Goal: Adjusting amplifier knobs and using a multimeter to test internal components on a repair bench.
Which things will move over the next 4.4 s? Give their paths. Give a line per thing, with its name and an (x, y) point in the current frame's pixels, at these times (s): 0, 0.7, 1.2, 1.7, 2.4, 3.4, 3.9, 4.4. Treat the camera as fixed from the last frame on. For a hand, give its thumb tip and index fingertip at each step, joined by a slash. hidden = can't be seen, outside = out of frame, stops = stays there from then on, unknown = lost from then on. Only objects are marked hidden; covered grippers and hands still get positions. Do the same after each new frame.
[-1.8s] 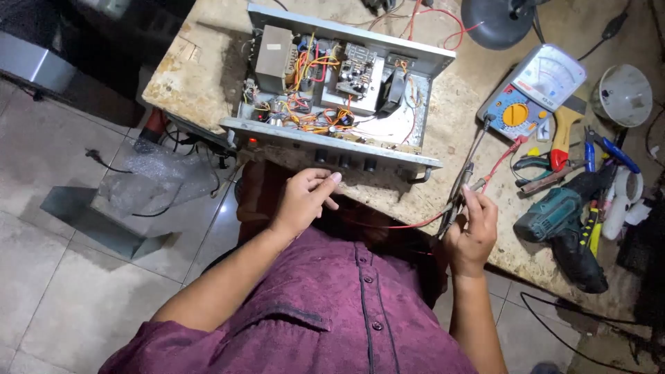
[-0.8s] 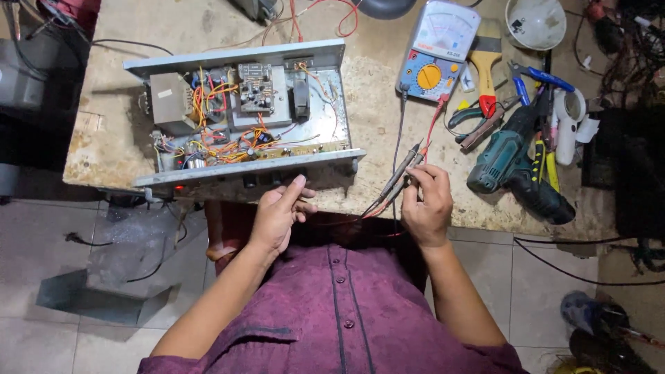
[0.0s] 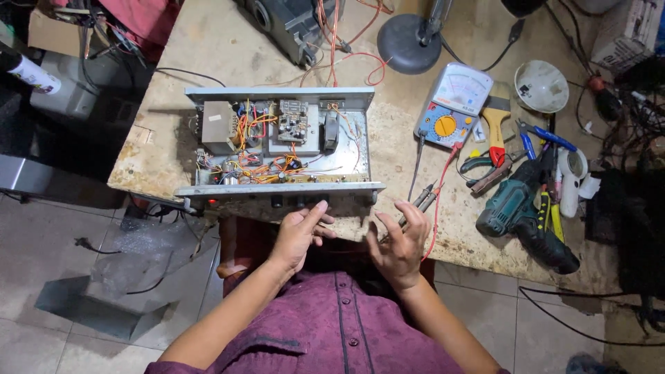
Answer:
pair of multimeter test probes: (420, 204) (437, 198) (442, 195) (435, 195) (430, 195) stops
left hand: (324, 202)/(331, 219) (324, 202)/(332, 220) (328, 209)/(331, 220) (330, 210)/(333, 215) (302, 201)/(310, 210) (309, 203)/(308, 211) (312, 205)/(309, 212) (295, 199)/(307, 214)
right hand: (372, 222)/(377, 212) (428, 221)/(427, 202) (436, 213)/(440, 205) (433, 209)/(436, 203) stops

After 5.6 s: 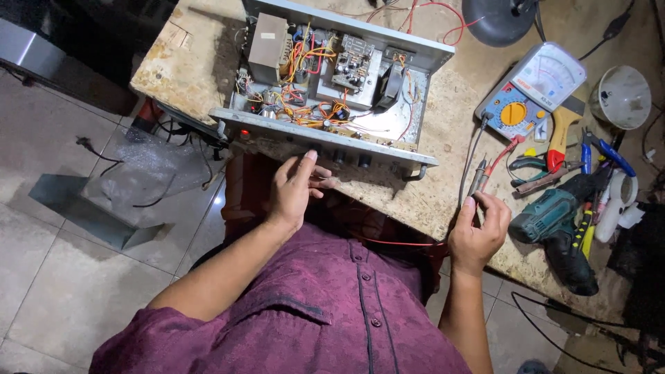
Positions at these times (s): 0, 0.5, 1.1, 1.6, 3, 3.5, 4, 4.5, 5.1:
left hand: (312, 152)/(318, 165) (325, 159)/(314, 161) (313, 151)/(313, 167) (313, 150)/(317, 167) (310, 149)/(311, 164) (330, 160)/(327, 166) (359, 167)/(356, 175) (368, 161)/(363, 169) (368, 161)/(365, 177)
right hand: (471, 198)/(478, 193) (471, 198)/(478, 193) (470, 197)/(478, 192) (469, 197)/(477, 193) (470, 198)/(477, 194) (472, 200)/(478, 197) (471, 202)/(478, 200) (469, 200)/(475, 197) (403, 184)/(418, 175)

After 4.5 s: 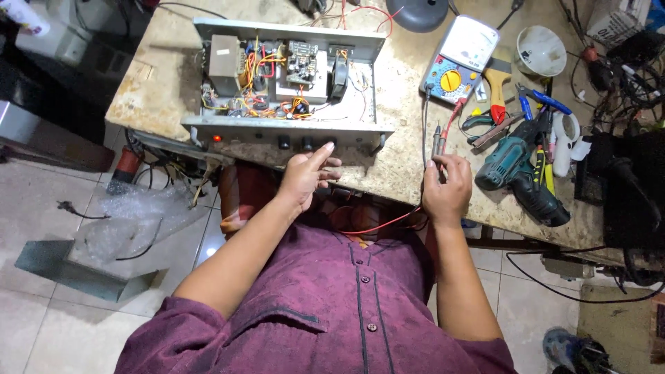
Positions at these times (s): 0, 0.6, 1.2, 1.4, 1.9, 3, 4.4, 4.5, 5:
left hand: (333, 145)/(332, 156) (332, 144)/(334, 161) (278, 162)/(285, 164) (168, 150)/(192, 153) (109, 71)/(86, 66) (119, 70)/(113, 79) (104, 77)/(106, 76) (102, 78)/(103, 74) (175, 77)/(186, 59)
right hand: (430, 162)/(435, 159) (367, 156)/(377, 144) (375, 148)/(390, 139) (377, 149)/(382, 146) (378, 148)/(382, 144) (379, 151)/(381, 147) (388, 151)/(393, 150) (390, 150)/(394, 150) (378, 147)/(383, 161)

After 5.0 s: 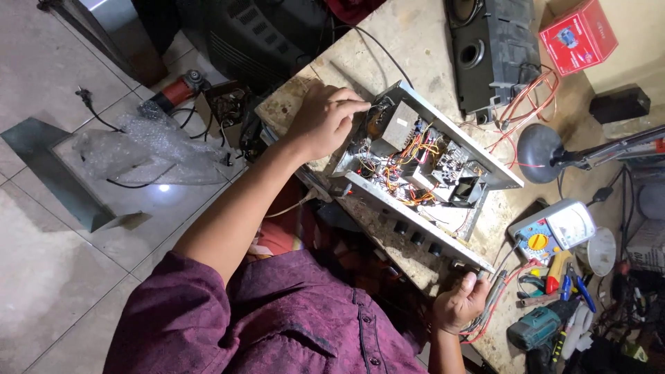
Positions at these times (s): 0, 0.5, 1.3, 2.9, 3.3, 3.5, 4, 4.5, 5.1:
open metal amplifier chassis: (426, 179) (427, 177) (429, 179) (453, 183) stops
translucent hot glue stick: hidden hidden hidden outside outside outside (602, 343) (618, 297) (598, 260)
right hand: (475, 278)/(466, 286) (474, 277)/(469, 278) (477, 278)/(466, 288) (609, 355)/(613, 355) outside outside (511, 340)/(519, 331) (550, 255)/(553, 251) (542, 271)/(546, 257)

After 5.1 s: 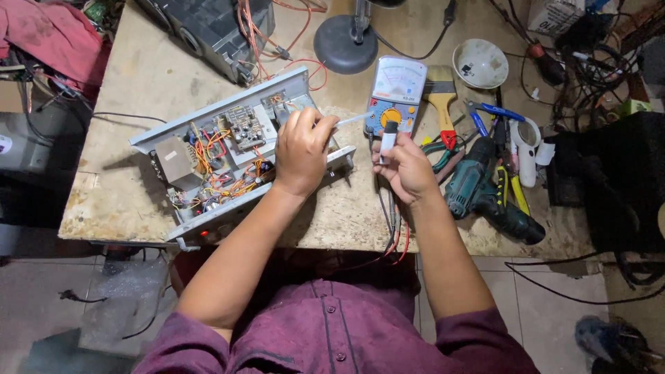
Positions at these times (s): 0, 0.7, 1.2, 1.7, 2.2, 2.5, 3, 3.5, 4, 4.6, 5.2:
blue analog multimeter: (396, 97) (396, 97) (395, 96) (418, 93) stops
translucent hot glue stick: (342, 122) (331, 99) (341, 105) (340, 110) stops
white lighter with black top: (388, 141) (367, 113) (417, 80) (429, 73) (364, 125) (367, 124) (364, 128) (366, 126) stops
left hand: (334, 125)/(332, 121) (315, 113)/(318, 110) (321, 112)/(321, 110) (317, 114)/(321, 112) (323, 117)/(320, 115) (325, 118)/(321, 115) stops
right hand: (386, 150)/(382, 135) (368, 106)/(361, 106) (378, 90)/(417, 80) (392, 86)/(434, 71) (366, 100)/(354, 126) (370, 101)/(357, 129) (364, 109)/(356, 134) (367, 108)/(358, 133) stops

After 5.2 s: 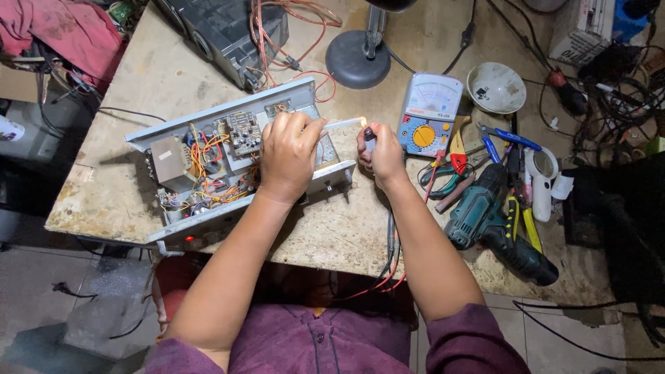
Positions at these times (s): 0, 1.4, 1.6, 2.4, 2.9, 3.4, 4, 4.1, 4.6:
translucent hot glue stick: (336, 125) (336, 126) (336, 125) (336, 125) (336, 123) (337, 126) (337, 127) (336, 127) (89, 176)
white lighter with black top: (370, 141) (369, 143) (368, 142) (369, 142) (368, 141) (368, 142) (367, 142) (368, 142) (385, 122)
left hand: (326, 131)/(322, 126) (325, 130)/(323, 130) (325, 130)/(323, 130) (327, 131)/(322, 127) (327, 132)/(322, 128) (328, 133)/(323, 130) (326, 132)/(323, 130) (326, 132)/(322, 130) (90, 195)/(81, 181)
right hand: (373, 122)/(360, 147) (371, 123)/(359, 149) (371, 123)/(358, 150) (373, 123)/(360, 149) (370, 123)/(358, 148) (371, 123)/(359, 148) (370, 124)/(358, 149) (372, 122)/(357, 148) (376, 135)/(384, 112)

